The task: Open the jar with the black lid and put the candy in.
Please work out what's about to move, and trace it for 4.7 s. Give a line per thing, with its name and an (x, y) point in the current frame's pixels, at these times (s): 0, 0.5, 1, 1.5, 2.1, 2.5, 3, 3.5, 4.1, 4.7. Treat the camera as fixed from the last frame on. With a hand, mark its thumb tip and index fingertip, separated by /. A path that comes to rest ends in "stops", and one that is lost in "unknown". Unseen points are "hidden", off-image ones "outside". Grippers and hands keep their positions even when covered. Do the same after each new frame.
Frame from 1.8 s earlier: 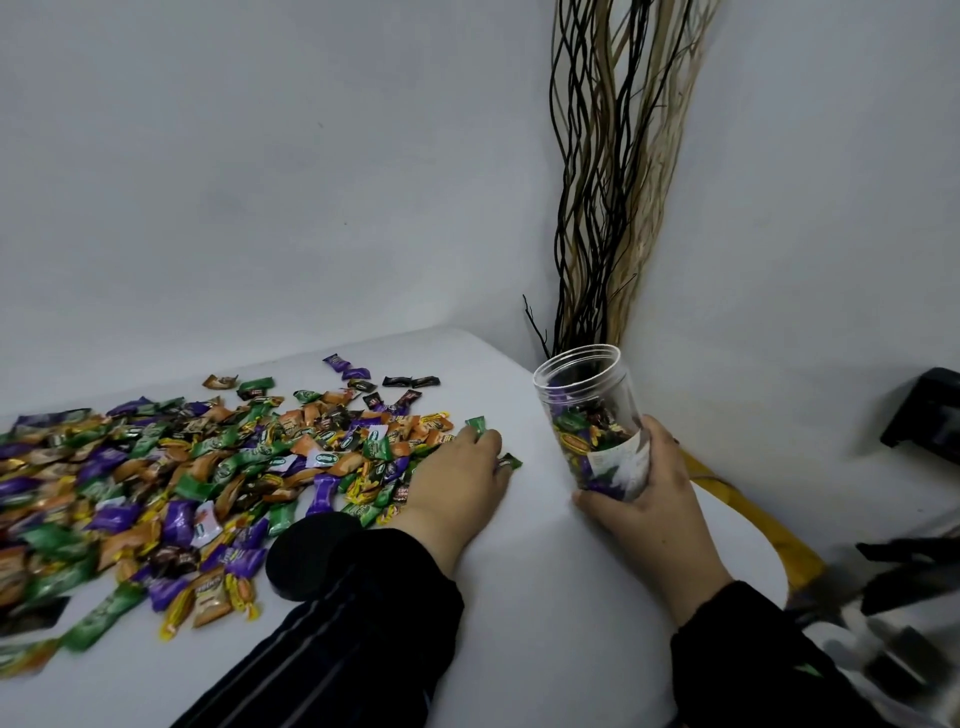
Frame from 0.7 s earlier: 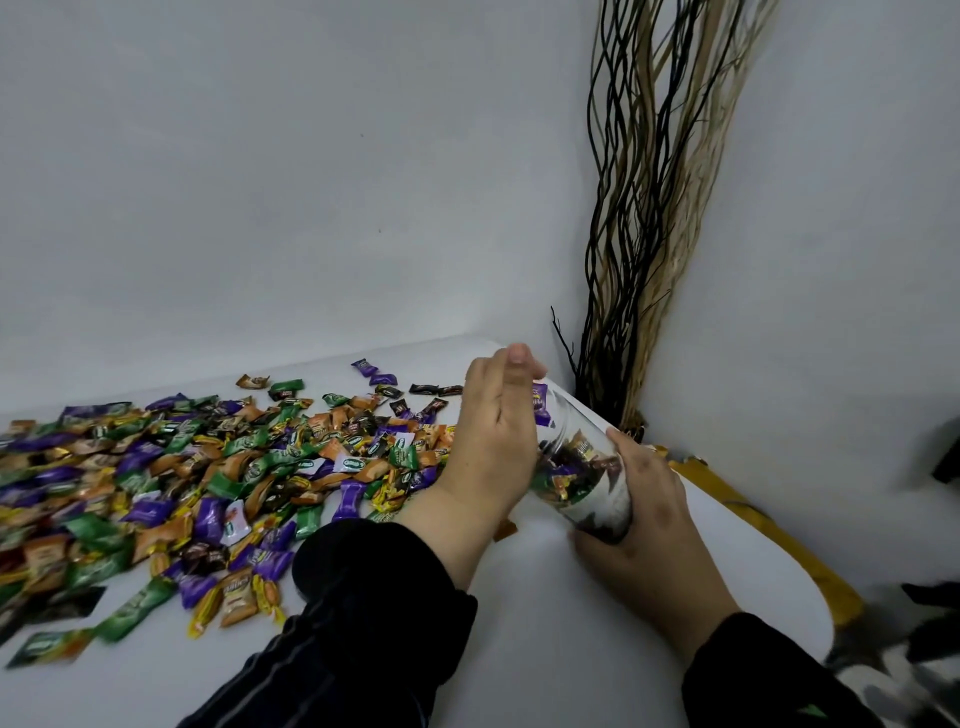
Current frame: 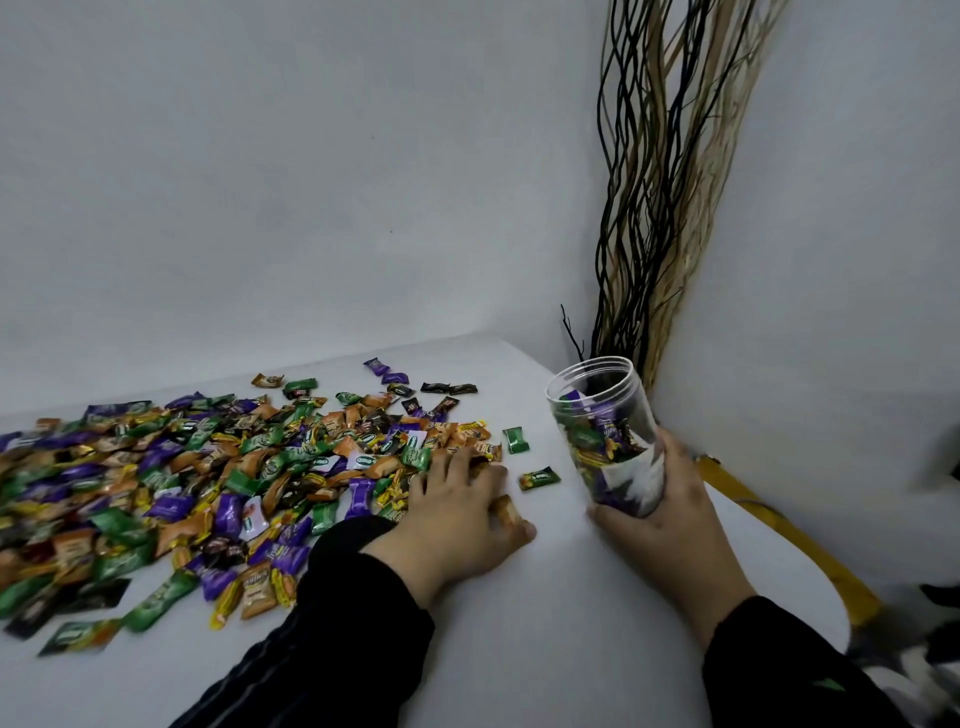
small clear jar (for black lid): (609, 438) (570, 439) (553, 460) (553, 444) (590, 435) (585, 432) (568, 434) (573, 459) (607, 420) (589, 425)
handful of wrapped candies: hidden (461, 451) (469, 401) hidden hidden hidden hidden hidden hidden hidden
handful of wrapped candies: hidden hidden hidden hidden hidden (467, 438) (440, 415) (538, 404) hidden hidden
left hand: (525, 519)/(503, 475) (484, 457)/(464, 456) (495, 363)/(497, 393) (463, 367)/(483, 384) (499, 466)/(492, 419) (495, 454)/(473, 436) (442, 364)/(437, 411) (521, 333)/(544, 376) (542, 476)/(524, 424) (507, 444)/(491, 441)
right hand: (590, 509)/(642, 425) (562, 503)/(607, 416) (551, 520)/(584, 424) (548, 514)/(589, 422) (553, 500)/(598, 435) (557, 497)/(599, 426) (552, 498)/(594, 419) (553, 509)/(587, 419) (572, 483)/(625, 421) (562, 492)/(610, 419)

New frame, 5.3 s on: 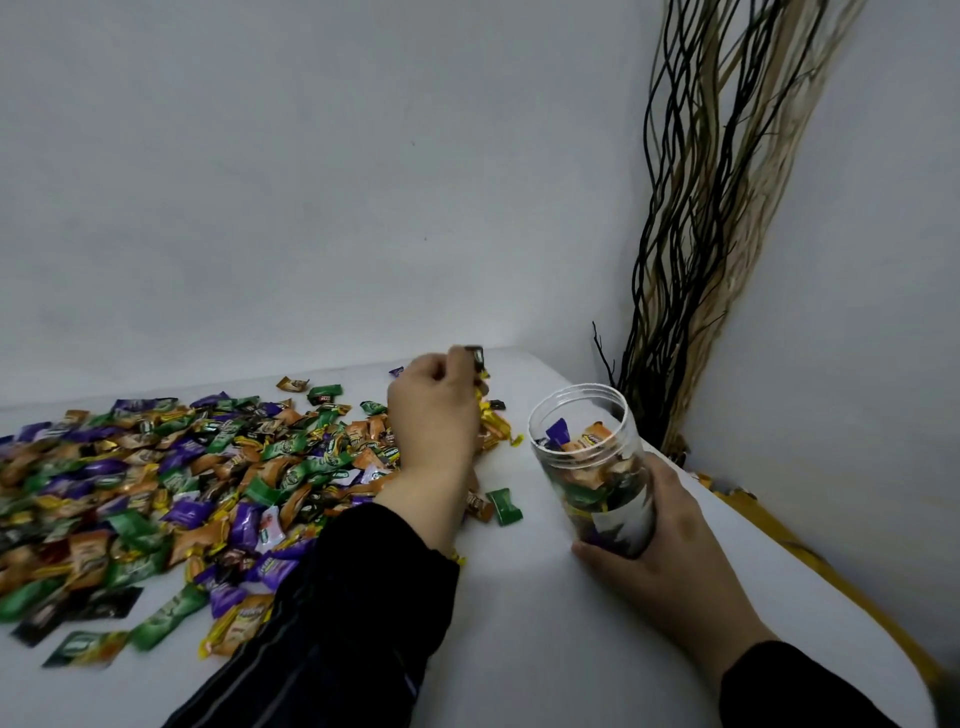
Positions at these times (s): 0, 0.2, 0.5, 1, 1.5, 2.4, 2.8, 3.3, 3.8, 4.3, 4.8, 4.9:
small clear jar (for black lid): (594, 470) (582, 485) (604, 484) (585, 483) (615, 477) (576, 452) (555, 449) (555, 458) (594, 440) (591, 444) (570, 445) (562, 444)
handful of wrapped candies: (478, 383) (514, 354) (582, 402) hidden hidden hidden hidden hidden hidden hidden hidden hidden
handful of wrapped candies: hidden hidden hidden hidden hidden (450, 467) (426, 429) (533, 385) hidden hidden hidden hidden
handful of wrapped candies: hidden hidden hidden hidden hidden hidden hidden hidden hidden hidden (476, 472) (451, 440)
left hand: (462, 347)/(477, 390) (501, 322)/(514, 361) (578, 377)/(584, 402) (493, 313)/(561, 354) (464, 558)/(475, 509) (455, 488)/(473, 471) (452, 404)/(452, 405) (553, 368)/(556, 381) (529, 483)/(509, 449) (503, 496)/(480, 483) (476, 460)/(464, 456) (465, 432)/(450, 438)
right hand: (573, 547)/(624, 450) (567, 556)/(613, 452) (574, 547)/(622, 451) (556, 565)/(601, 460) (582, 547)/(614, 456) (536, 499)/(580, 430) (520, 507)/(571, 423) (500, 508)/(546, 425) (556, 479)/(605, 425) (554, 483)/(601, 427) (534, 496)/(580, 424) (528, 499)/(574, 423)

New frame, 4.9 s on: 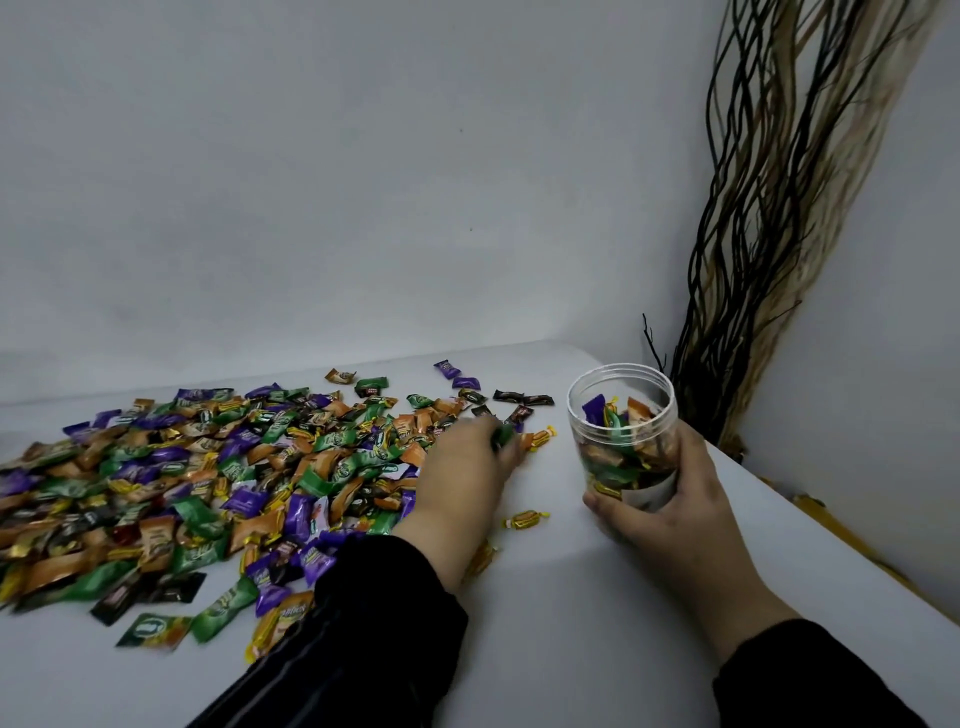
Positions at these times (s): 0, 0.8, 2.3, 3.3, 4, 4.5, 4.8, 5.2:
small clear jar (for black lid): (624, 444) (610, 458) (593, 453) (578, 468) (581, 479) (559, 533) (534, 548) (487, 560)
black lid: hidden hidden hidden hidden (380, 561) (384, 554) (377, 553) (310, 484)
handful of wrapped candies: (502, 437) (587, 403) hidden hidden hidden hidden hidden hidden
handful of wrapped candies: hidden hidden (470, 360) (590, 392) hidden hidden hidden hidden
left hand: (518, 428)/(502, 434) (617, 386)/(609, 342) (497, 333)/(489, 372) (563, 372)/(589, 364) (380, 509)/(380, 489) (411, 576)/(381, 480) (400, 583)/(372, 514) (338, 485)/(352, 450)
right hand: (587, 502)/(638, 422) (557, 512)/(602, 422) (552, 499)/(598, 424) (544, 507)/(579, 427) (539, 522)/(587, 443) (504, 585)/(566, 500) (479, 605)/(538, 521) (429, 622)/(495, 524)

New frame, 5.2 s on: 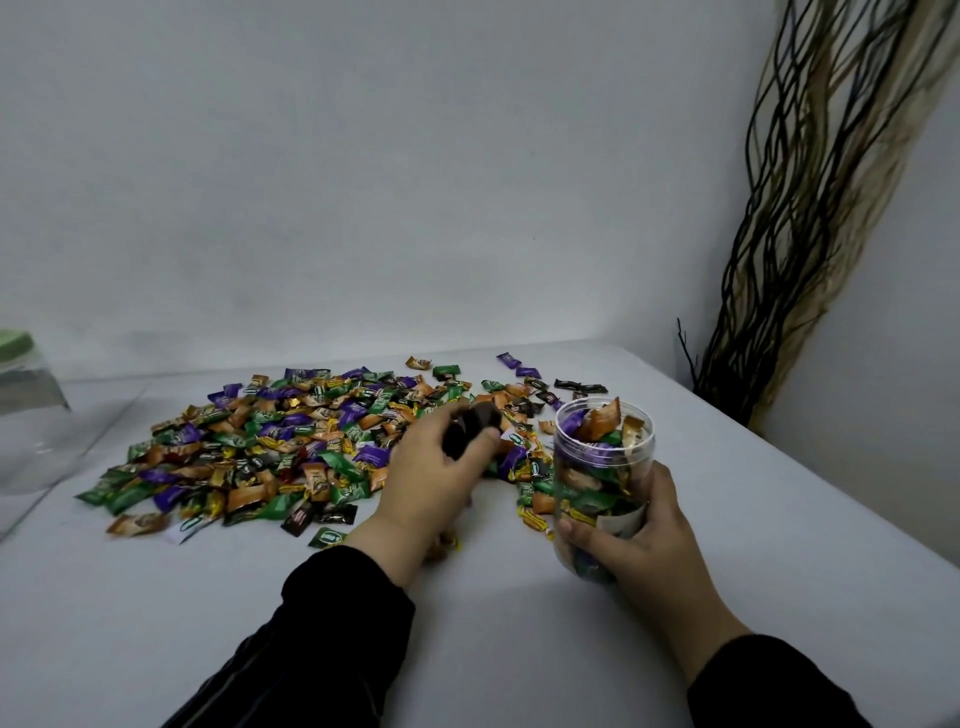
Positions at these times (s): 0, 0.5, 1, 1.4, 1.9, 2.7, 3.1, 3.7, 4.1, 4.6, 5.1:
small clear jar (for black lid): (602, 488) (562, 492) (544, 492) (532, 486) (546, 472) (554, 466) (561, 467) (554, 471) (594, 481) (600, 500) (579, 498)
black lid: (470, 429) (558, 407) (534, 414) (478, 401) (475, 393) (496, 377) (494, 374) (501, 376) (544, 391) (559, 413) (564, 411)
left hand: (499, 428)/(487, 410) (594, 420)/(550, 373) (577, 429)/(522, 399) (530, 410)/(493, 414) (527, 368)/(506, 390) (542, 377)/(523, 379) (547, 374)/(520, 373) (540, 370)/(519, 380) (589, 393)/(556, 385) (603, 424)/(563, 388) (613, 442)/(586, 367)
right hand: (561, 529)/(604, 464) (519, 544)/(576, 448) (501, 535)/(571, 451) (517, 566)/(552, 486) (521, 545)/(591, 447) (602, 462)/(534, 491) (588, 456)/(550, 470) (586, 461)/(530, 499) (631, 453)/(565, 471) (618, 462)/(559, 487) (528, 559)/(582, 437)

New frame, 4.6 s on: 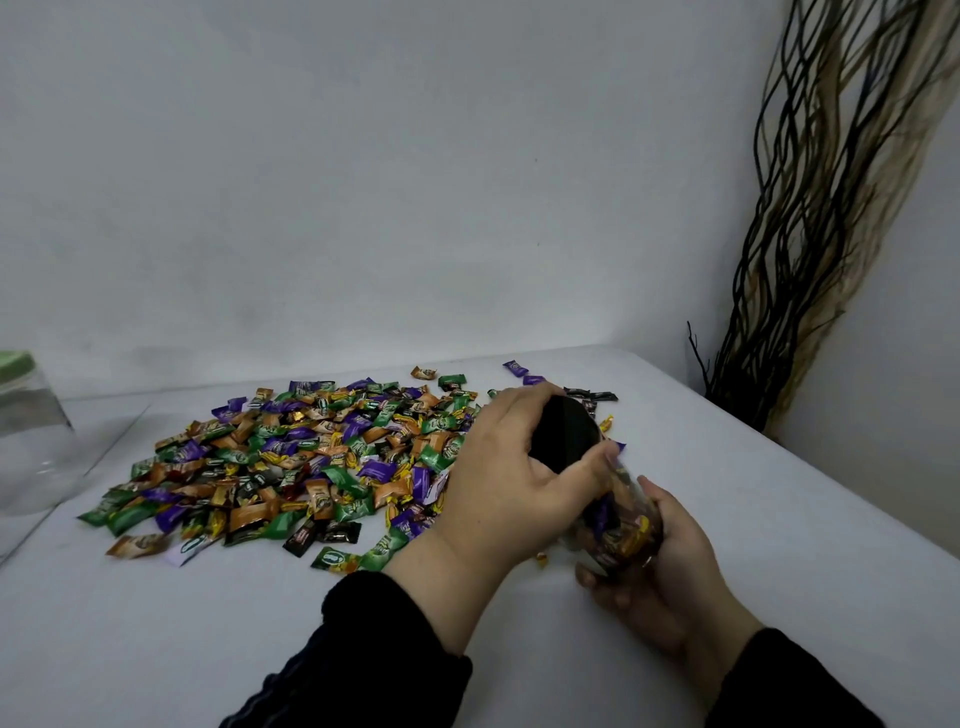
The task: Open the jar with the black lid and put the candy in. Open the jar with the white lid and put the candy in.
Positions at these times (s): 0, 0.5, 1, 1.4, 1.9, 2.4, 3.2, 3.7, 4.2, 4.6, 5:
small clear jar (for black lid): (612, 518) (588, 519) (708, 466) (684, 422) (666, 373) stops
black lid: (566, 434) (567, 431) (730, 410) (697, 370) (676, 331) (666, 325) stops
clear labelled jar (for white lid): hidden hidden hidden hidden hidden hidden outside outside outside (253, 522) (333, 551)
white lid: hidden hidden hidden hidden hidden hidden outside outside outside (138, 471) (152, 601)
left hand: (613, 442)/(570, 402) (624, 461)/(594, 380) (519, 574)/(504, 502) (514, 548)/(499, 501) (519, 540)/(502, 489) (521, 541)/(500, 492) outside outside (30, 602)/outside (297, 583)/(260, 515) (248, 642)/(198, 471)
right hand: (630, 477)/(568, 503) (537, 584)/(591, 453) (645, 491)/(742, 454) (645, 440)/(719, 407) (634, 393)/(690, 381) (630, 444)/(656, 430) outside/(138, 665) outside/(133, 677) (158, 655)/(194, 605) (347, 495)/(305, 496) (376, 487)/(356, 520)

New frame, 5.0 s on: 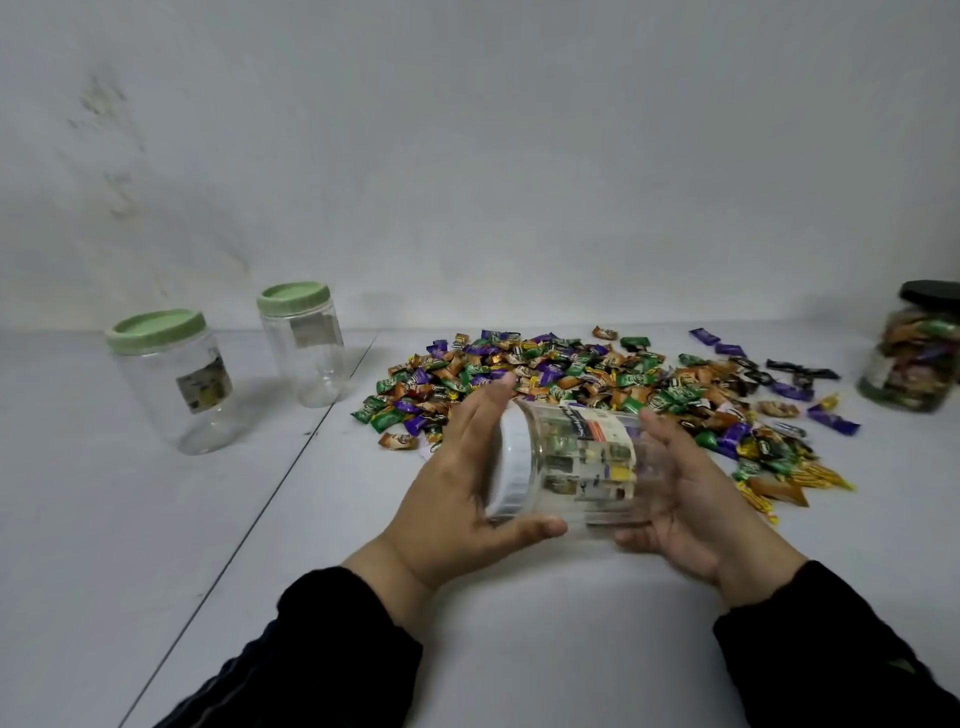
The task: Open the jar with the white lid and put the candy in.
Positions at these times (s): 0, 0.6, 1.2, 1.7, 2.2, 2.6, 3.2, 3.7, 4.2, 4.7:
clear labelled jar (for white lid): (590, 464) (583, 463) (592, 464) (594, 468) (598, 465) (584, 458) (612, 445) (895, 448) (928, 432) (898, 429)
white lid: (510, 459) (493, 454) (500, 452) (500, 462) (502, 460) (408, 451) (382, 475) (364, 491) stops
handful of wrapped candies: hidden hidden hidden hidden hidden hidden hidden hidden (786, 450) (733, 383)
left hand: (561, 512)/(511, 373) (492, 408)/(510, 394) (538, 490)/(510, 387) (530, 526)/(518, 396) (527, 532)/(511, 399) (448, 453)/(409, 427) (460, 483)/(400, 423) (779, 531)/(751, 475) (811, 472)/(780, 453) (750, 354)/(743, 389)
right hand: (638, 413)/(593, 445) (632, 417)/(618, 423) (636, 418)/(609, 432) (637, 419)/(612, 433) (639, 418)/(612, 432) (648, 414)/(617, 418) (677, 412)/(664, 418) outside outside outside

